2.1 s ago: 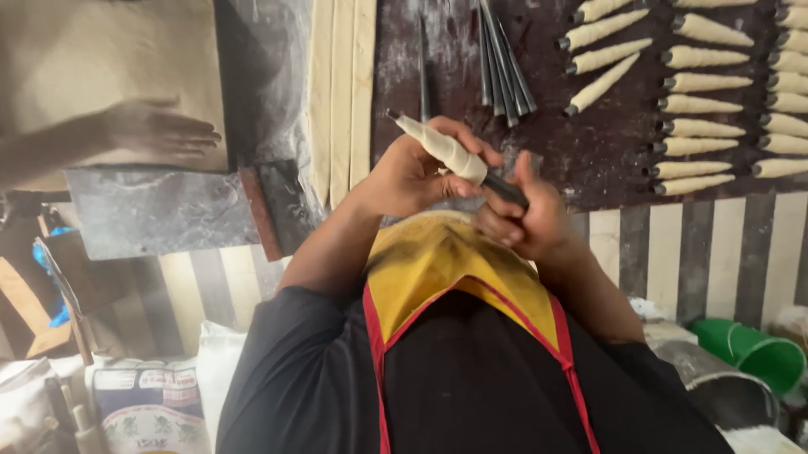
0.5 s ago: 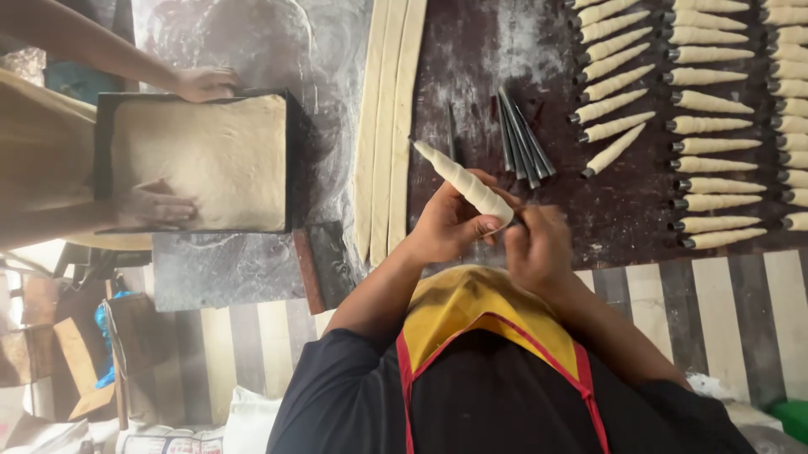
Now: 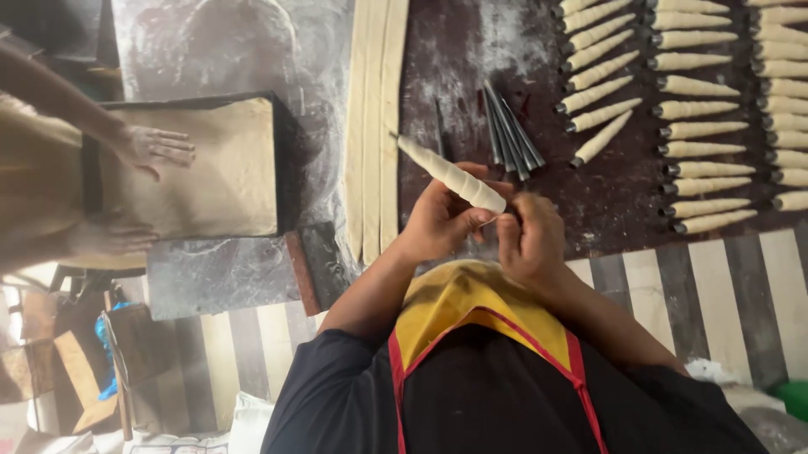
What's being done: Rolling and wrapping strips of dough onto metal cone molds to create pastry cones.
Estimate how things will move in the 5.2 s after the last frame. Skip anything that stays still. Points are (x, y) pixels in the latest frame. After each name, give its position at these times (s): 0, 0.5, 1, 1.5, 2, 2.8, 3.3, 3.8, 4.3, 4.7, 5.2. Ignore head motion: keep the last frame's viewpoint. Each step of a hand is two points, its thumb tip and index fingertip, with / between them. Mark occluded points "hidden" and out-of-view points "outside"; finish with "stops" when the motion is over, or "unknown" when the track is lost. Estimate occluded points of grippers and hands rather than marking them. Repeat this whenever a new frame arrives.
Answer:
dough-wrapped metal cone: (457, 179) (456, 180) (466, 174) (464, 170) (494, 192) (579, 191) (620, 186) (615, 156) (607, 153) stops
short piece of dough strip: hidden hidden hidden hidden hidden hidden hidden (490, 183) (490, 183) (466, 191) (441, 191)
left hand: (485, 213)/(482, 171) (480, 213)/(476, 172) (480, 207)/(477, 218) (475, 204)/(472, 191) (488, 221)/(480, 173) (515, 236)/(517, 199) (574, 218)/(578, 212) (556, 174)/(554, 158) (442, 177)/(444, 165) (458, 206)/(468, 187) (429, 192)/(432, 178)
right hand: (514, 211)/(492, 214) (522, 185)/(480, 217) (496, 203)/(512, 200) (518, 189)/(510, 229) (495, 234)/(487, 182) (550, 235)/(560, 199) (615, 218)/(611, 196) (593, 182)/(595, 161) (599, 151)/(621, 140) (544, 145)/(545, 139) (430, 157)/(436, 145)

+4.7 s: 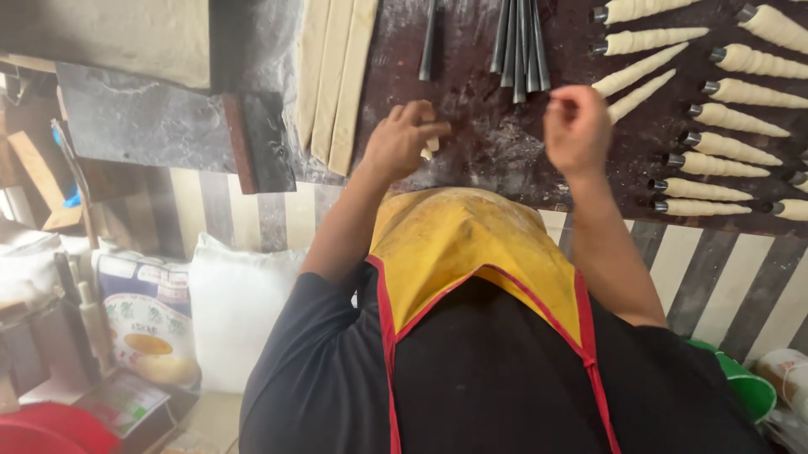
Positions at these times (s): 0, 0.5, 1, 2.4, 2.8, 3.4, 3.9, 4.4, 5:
metal cone mold: (429, 35) (434, 19) (463, 137) (466, 204) (465, 204) (455, 210) (462, 203) (450, 187) (439, 192)
short piece of dough strip: (429, 146) (387, 151) (349, 188) (348, 225) (329, 237) (291, 239) (343, 223) (295, 233) (331, 223)
left hand: (425, 150)/(442, 130) (385, 133)/(395, 113) (363, 153)/(371, 135) (384, 203)/(398, 167) (379, 202)/(372, 190) (374, 205)/(356, 122) (384, 201)/(396, 168) (353, 178)/(354, 151) (358, 198)/(370, 164)
right hand: (552, 102)/(556, 94) (409, 73)/(419, 57) (453, 170)/(452, 144) (429, 254)/(441, 225) (432, 243)/(440, 226) (431, 250)/(427, 248) (438, 253)/(450, 233) (455, 268)/(468, 248) (483, 240)/(465, 276)

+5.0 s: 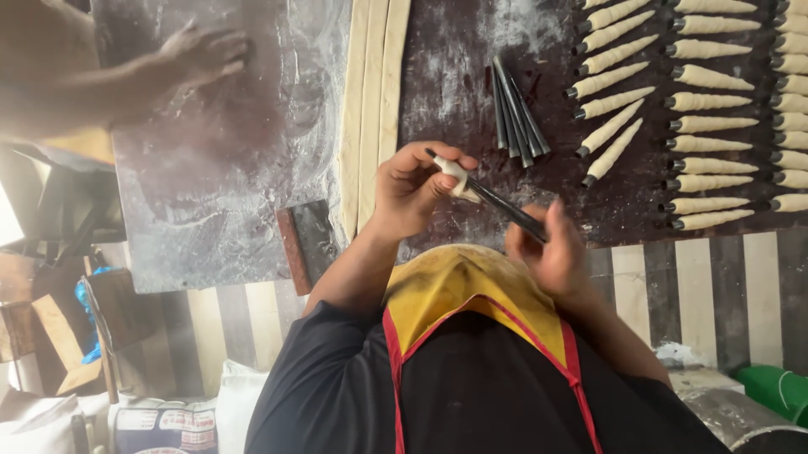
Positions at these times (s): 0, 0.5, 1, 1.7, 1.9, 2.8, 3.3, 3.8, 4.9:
metal cone mold: (489, 195) (495, 191) (488, 193) (484, 196) (480, 195) (452, 150) (475, 94) (477, 90) (455, 151)
short piece of dough strip: (456, 178) (464, 173) (460, 175) (460, 178) (460, 178) (444, 143) (474, 81) (476, 79) (446, 134)
long dough strip: (390, 76) (390, 76) (390, 76) (390, 76) (390, 76) (390, 76) (390, 76) outside (357, 132)
left hand: (452, 180)/(457, 153) (462, 183)/(466, 155) (468, 199)/(471, 168) (468, 203)/(472, 170) (469, 199)/(470, 166) (455, 162)/(446, 129) outside outside (434, 177)/(436, 177)
right hand: (551, 201)/(539, 242) (564, 203)/(540, 246) (550, 204)/(533, 241) (540, 201)/(520, 248) (527, 208)/(525, 230) (459, 162)/(459, 146) (466, 94)/(466, 99) (466, 89)/(465, 92) (470, 138)/(437, 143)

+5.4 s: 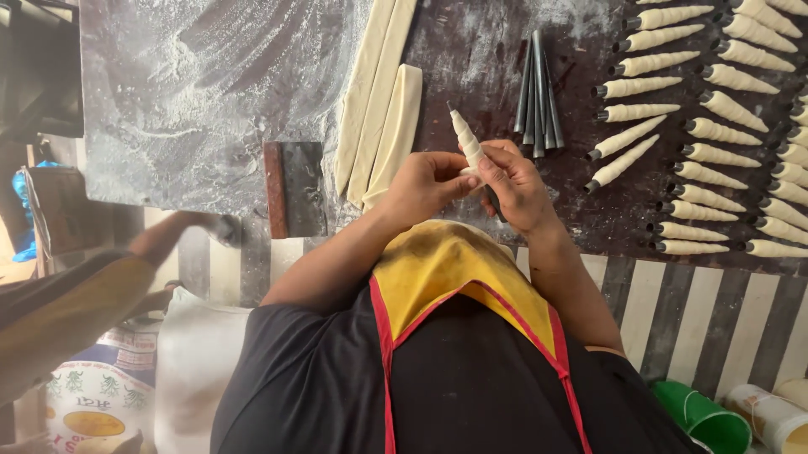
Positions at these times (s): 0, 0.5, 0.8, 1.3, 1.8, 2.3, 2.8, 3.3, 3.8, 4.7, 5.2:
metal cone mold: (476, 159) (478, 155) (475, 161) (469, 180) (466, 146) (467, 151) (465, 153) (473, 150) stops
short piece of dough strip: (467, 140) (472, 138) (466, 146) (456, 165) (445, 127) (444, 129) (443, 127) (454, 123) stops
left hand: (474, 176)/(479, 172) (470, 181)/(472, 174) (473, 193)/(473, 183) (470, 200)/(482, 156) (469, 165)/(470, 123) (471, 173)/(470, 135) (478, 184)/(480, 135) (482, 188)/(486, 139) (492, 197)/(493, 136) (488, 194)/(499, 152) (488, 196)/(502, 157)
right hand: (486, 160)/(466, 157) (485, 166)/(475, 157) (480, 190)/(473, 158) (486, 213)/(480, 158) (494, 183)/(506, 163) (523, 173)/(495, 180) (507, 189)/(496, 212) (529, 180)/(492, 210) (529, 181)/(495, 183) (543, 178)/(482, 174) (530, 198)/(484, 174)

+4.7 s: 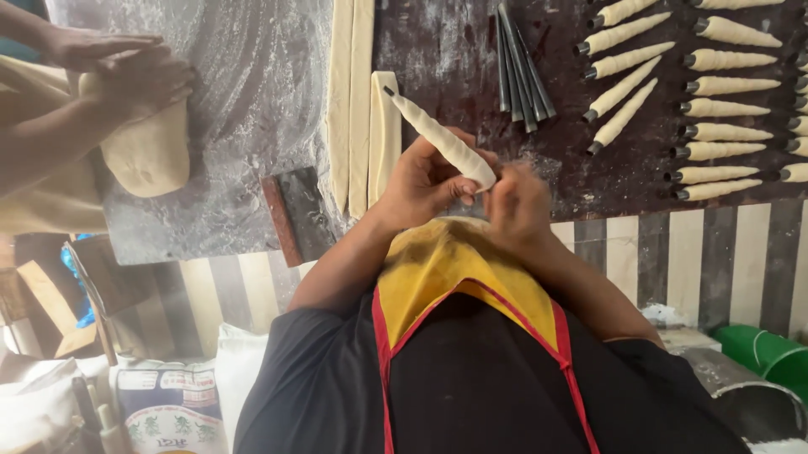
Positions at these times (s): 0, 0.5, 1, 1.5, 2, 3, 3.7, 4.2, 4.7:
metal cone mold: (448, 145) (444, 141) (449, 136) (446, 134) (445, 138) (487, 153) (549, 157) (571, 157) (598, 138)
short piece of dough strip: (420, 121) (416, 118) (422, 107) (418, 105) (417, 107) (492, 120) (565, 123) (600, 131) (619, 109)
long dough strip: (384, 136) (382, 133) (380, 130) (380, 130) (379, 132) (377, 127) (372, 124) (362, 118) (362, 118)
left hand: (471, 182)/(473, 138) (471, 184)/(477, 142) (474, 177)/(476, 135) (475, 178)/(467, 127) (476, 184)/(466, 125) (476, 187)/(477, 136) (473, 187)/(475, 172) (528, 196)/(527, 183) (567, 158)/(570, 153)
right hand: (524, 154)/(466, 163) (510, 178)/(467, 162) (524, 157)/(465, 171) (528, 164)/(465, 183) (522, 162)/(470, 182) (484, 195)/(482, 139) (531, 208)/(532, 163) (550, 192)/(564, 161) (603, 175)/(598, 126)

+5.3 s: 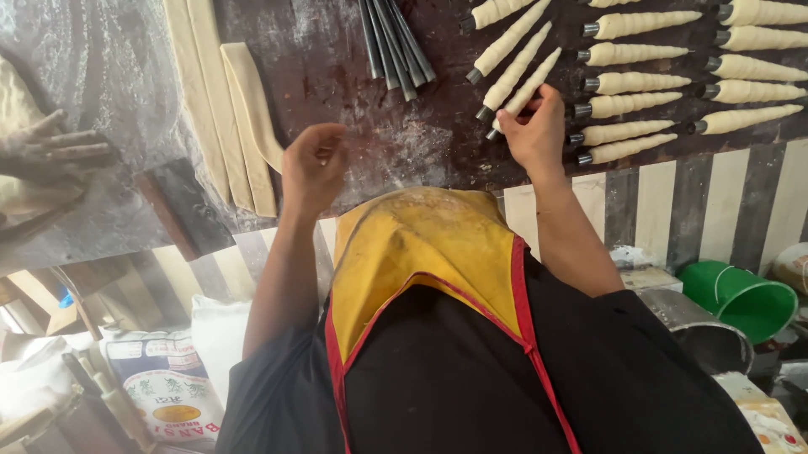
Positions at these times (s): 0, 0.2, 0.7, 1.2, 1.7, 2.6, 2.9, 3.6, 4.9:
metal cone mold: (394, 53) (394, 53) (394, 53) (395, 84) (402, 120) (367, 117) (350, 117) (301, 223) (256, 204)
long dough strip: (255, 110) (255, 110) (249, 113) (253, 110) (272, 114) (161, 231) (149, 228) (214, 172) (208, 183)
left hand: (343, 144)/(343, 130) (285, 146)/(282, 131) (288, 161)/(277, 145) (197, 152)/(221, 147) (206, 158)/(203, 145) outside outside (166, 262)/(119, 227) (113, 247)/(109, 228)
right hand: (501, 111)/(532, 88) (507, 105)/(537, 83) (365, 116)/(360, 102) (362, 138)/(359, 105) (372, 180)/(375, 142) (335, 173)/(332, 175) (313, 184)/(307, 184) (234, 301)/(216, 266) (217, 289)/(208, 262)

